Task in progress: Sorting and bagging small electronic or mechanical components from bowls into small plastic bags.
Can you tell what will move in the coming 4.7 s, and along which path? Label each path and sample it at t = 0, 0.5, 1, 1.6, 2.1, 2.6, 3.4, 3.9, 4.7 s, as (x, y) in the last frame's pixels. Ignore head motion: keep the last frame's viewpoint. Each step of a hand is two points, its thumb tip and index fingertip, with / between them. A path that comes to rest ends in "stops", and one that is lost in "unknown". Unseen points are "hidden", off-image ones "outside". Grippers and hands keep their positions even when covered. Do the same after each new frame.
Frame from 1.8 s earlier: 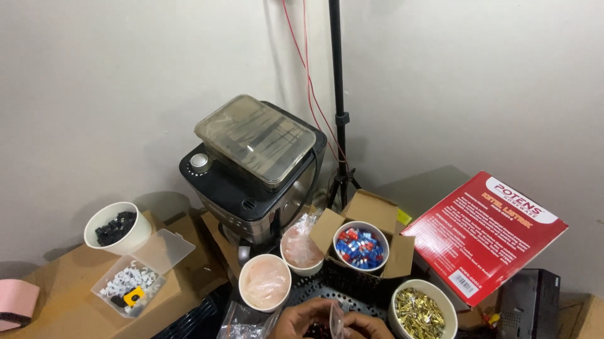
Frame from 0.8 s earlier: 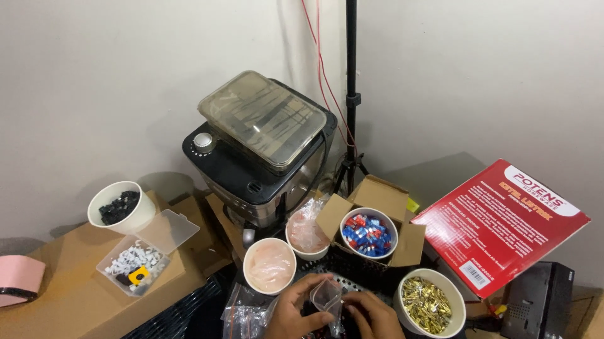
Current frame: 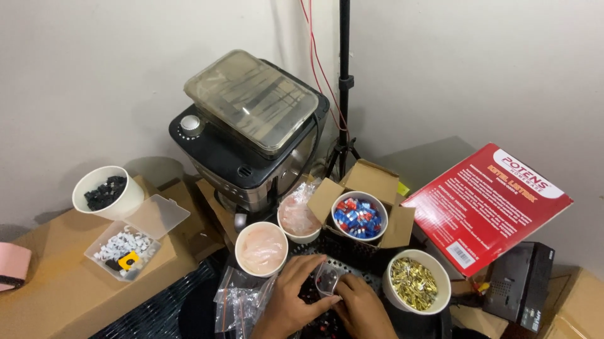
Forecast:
small clear zip bag: (328, 280) (329, 284) (327, 285) (331, 286) (334, 295) (328, 284) (333, 291) (324, 293) (337, 270)
left hand: (338, 294)/(327, 257) (340, 299)/(328, 261) (337, 298)/(326, 261) (339, 300)/(330, 266) (345, 311)/(336, 272) (332, 290)/(328, 263) (342, 308)/(334, 270) (325, 300)/(327, 268) (332, 289)/(331, 285)
right hand: (332, 301)/(329, 287) (336, 301)/(334, 292) (336, 296)/(333, 294) (352, 287)/(350, 279) (346, 296)/(348, 290) (353, 289)/(352, 284) (350, 291)/(352, 282) (341, 292)/(336, 267) (335, 295)/(331, 286)

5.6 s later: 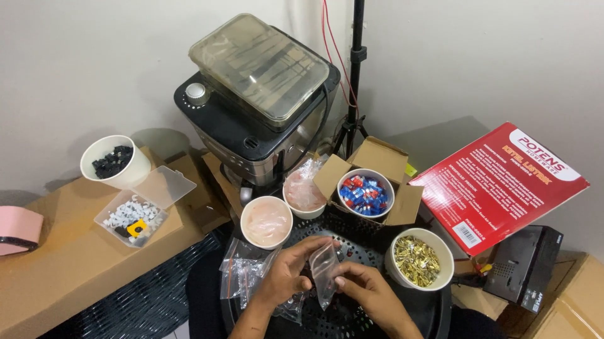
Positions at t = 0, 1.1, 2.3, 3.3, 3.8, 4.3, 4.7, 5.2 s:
small clear zip bag: (324, 273) (323, 259) (320, 252) (331, 256) (330, 257) (335, 264) (333, 257) (331, 258)
left hand: (308, 284)/(331, 240) (328, 276)/(324, 237) (323, 269)/(323, 232) (339, 274)/(327, 235) (340, 276)/(327, 236) (344, 282)/(336, 243) (342, 274)/(330, 239) (341, 274)/(328, 239)
right hand: (334, 278)/(325, 280) (337, 280)/(340, 273) (339, 273)/(339, 259) (343, 271)/(340, 262) (345, 269)/(341, 263) (350, 267)/(351, 255) (359, 258)/(350, 247) (349, 265)/(344, 250)

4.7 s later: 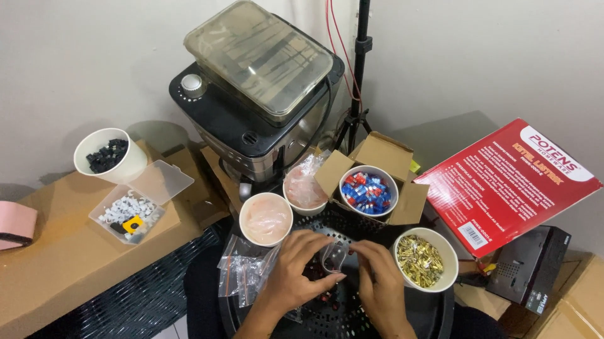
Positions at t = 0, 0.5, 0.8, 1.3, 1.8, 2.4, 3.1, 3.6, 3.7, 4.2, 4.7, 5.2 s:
right hand: (360, 258)/(352, 246) (351, 263)/(345, 248) (346, 261)/(345, 254) (346, 264)/(349, 256) (344, 268)/(342, 258) (348, 271)/(343, 264) (353, 262)/(356, 255) (347, 262)/(345, 251) (342, 268)/(338, 258) (342, 269)/(340, 259) (349, 259)/(348, 248) (348, 260)/(345, 253)

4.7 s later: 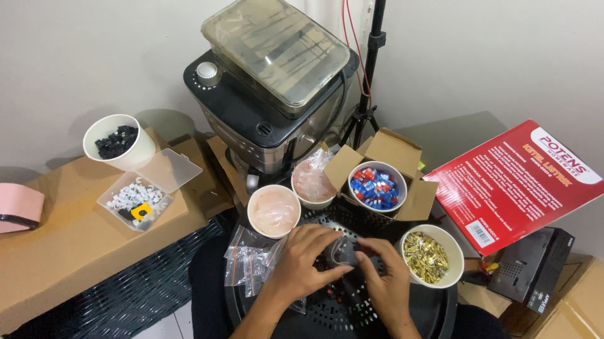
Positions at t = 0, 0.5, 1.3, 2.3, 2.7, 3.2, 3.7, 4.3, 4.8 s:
left hand: (350, 268)/(341, 234) (349, 264)/(336, 231) (348, 261)/(335, 233) (350, 261)/(338, 234) (348, 262)/(337, 235) (347, 259)/(336, 232) (350, 269)/(342, 238) (338, 257)/(339, 230) (344, 253)/(342, 245)
right hand: (358, 252)/(358, 241) (357, 253)/(353, 246) (343, 282)/(335, 268) (345, 260)/(339, 231) (351, 260)/(345, 248) (356, 250)/(357, 238) (359, 258)/(362, 246) (349, 263)/(354, 227) (353, 256)/(356, 251)

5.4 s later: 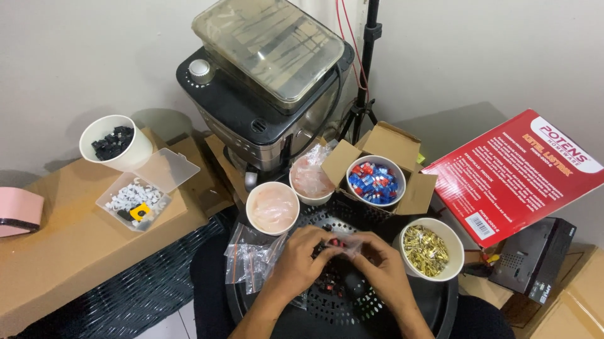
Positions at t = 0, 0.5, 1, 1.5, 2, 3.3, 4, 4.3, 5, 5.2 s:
small clear zip bag: (344, 245) (344, 256) (347, 261) (347, 265) (354, 264) (330, 253) (296, 204) (300, 206) (292, 235) (289, 241)
left hand: (339, 250)/(337, 240) (333, 242)/(336, 237) (339, 249)/(340, 248) (341, 250)/(341, 255) (347, 253)/(342, 260) (325, 248)/(330, 245) (287, 217)/(293, 217) (291, 222)/(297, 221) (294, 251)/(297, 224) (295, 257)/(297, 228)
right hand: (347, 252)/(343, 240) (340, 260)/(336, 243) (350, 251)/(343, 249) (350, 252)/(341, 251) (349, 253)/(343, 255) (342, 252)/(343, 242) (307, 258)/(304, 242) (312, 254)/(314, 243) (315, 279)/(317, 271) (328, 267)/(327, 261)

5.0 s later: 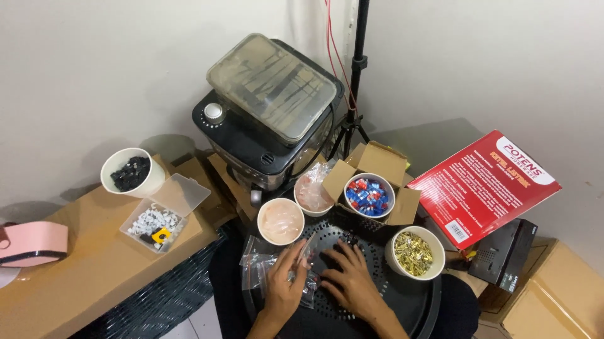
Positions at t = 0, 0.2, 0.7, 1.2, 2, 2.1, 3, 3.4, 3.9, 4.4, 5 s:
small clear zip bag: hidden hidden hidden hidden hidden hidden (285, 225) (314, 243) (345, 259) (346, 271) (343, 278)
left hand: (304, 263)/(305, 240) (305, 268)/(305, 244) (304, 265)/(313, 246) (319, 265)/(320, 252) (322, 267)/(320, 253) (303, 249)/(299, 230) (281, 233)/(282, 220) (305, 248)/(298, 226) (337, 271)/(333, 264) (348, 273)/(348, 265) (347, 272)/(346, 275)
right hand: (321, 283)/(322, 277) (331, 273)/(330, 267) (336, 268)/(335, 262) (328, 273)/(331, 257) (335, 267)/(333, 256) (335, 266)/(333, 255) (335, 266)/(337, 255) (336, 265)/(337, 252) (357, 261)/(351, 258) (351, 273)/(347, 264) (346, 274)/(344, 273)

